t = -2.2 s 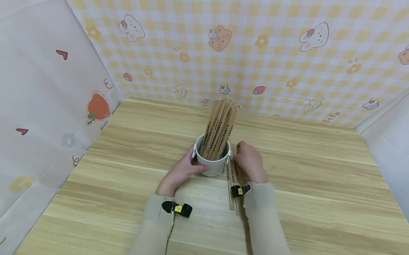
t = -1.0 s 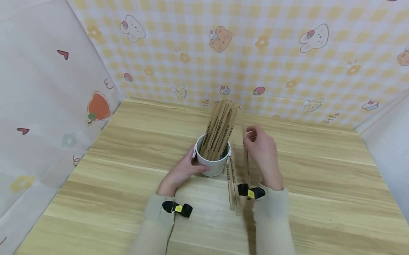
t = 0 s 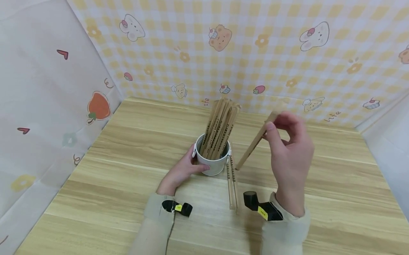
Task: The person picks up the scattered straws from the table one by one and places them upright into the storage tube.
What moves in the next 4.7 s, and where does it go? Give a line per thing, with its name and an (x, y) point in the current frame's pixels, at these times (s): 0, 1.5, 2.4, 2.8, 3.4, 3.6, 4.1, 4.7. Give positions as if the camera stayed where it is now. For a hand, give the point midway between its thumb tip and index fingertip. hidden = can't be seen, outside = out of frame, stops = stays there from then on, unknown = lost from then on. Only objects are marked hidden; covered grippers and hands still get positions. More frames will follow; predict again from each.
brown paper-wrapped straw: (259, 137) (241, 134) (231, 134) stops
right hand: (270, 119) (253, 117) (235, 122) (232, 124) (232, 123) (243, 119) (240, 131) (232, 144)

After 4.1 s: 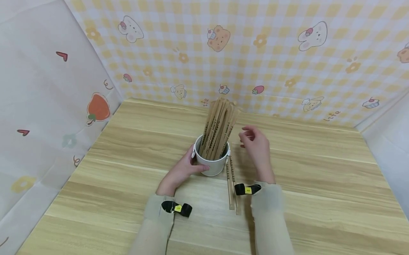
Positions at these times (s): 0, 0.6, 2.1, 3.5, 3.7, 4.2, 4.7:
brown paper-wrapped straw: (233, 179) (233, 179) (235, 176) (263, 136) (270, 132) (264, 126) (246, 126)
right hand: (239, 131) (231, 145) (231, 148) (275, 118) (286, 120) (281, 116) (257, 112)

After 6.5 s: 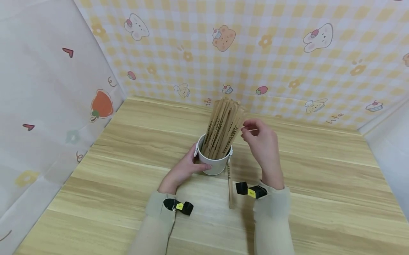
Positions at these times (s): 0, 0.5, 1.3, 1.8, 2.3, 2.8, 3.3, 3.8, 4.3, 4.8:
brown paper-wrapped straw: (229, 176) (229, 176) (229, 176) (229, 176) (233, 175) (235, 172) (242, 152) (253, 141) (268, 130) (262, 124)
right hand: (242, 127) (235, 137) (233, 148) (231, 147) (229, 148) (232, 146) (245, 128) (261, 119) (278, 120) (272, 116)

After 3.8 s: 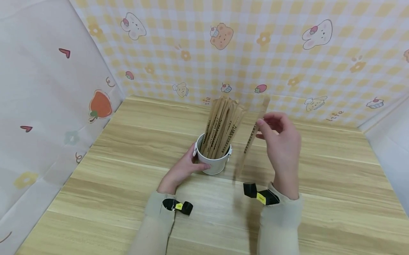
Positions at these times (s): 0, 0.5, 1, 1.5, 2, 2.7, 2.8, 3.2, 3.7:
brown paper-wrapped straw: (251, 140) (265, 130) (258, 124) (237, 128) (230, 131) (226, 134) stops
right hand: (259, 119) (276, 119) (269, 115) (248, 115) (236, 119) (226, 124) stops

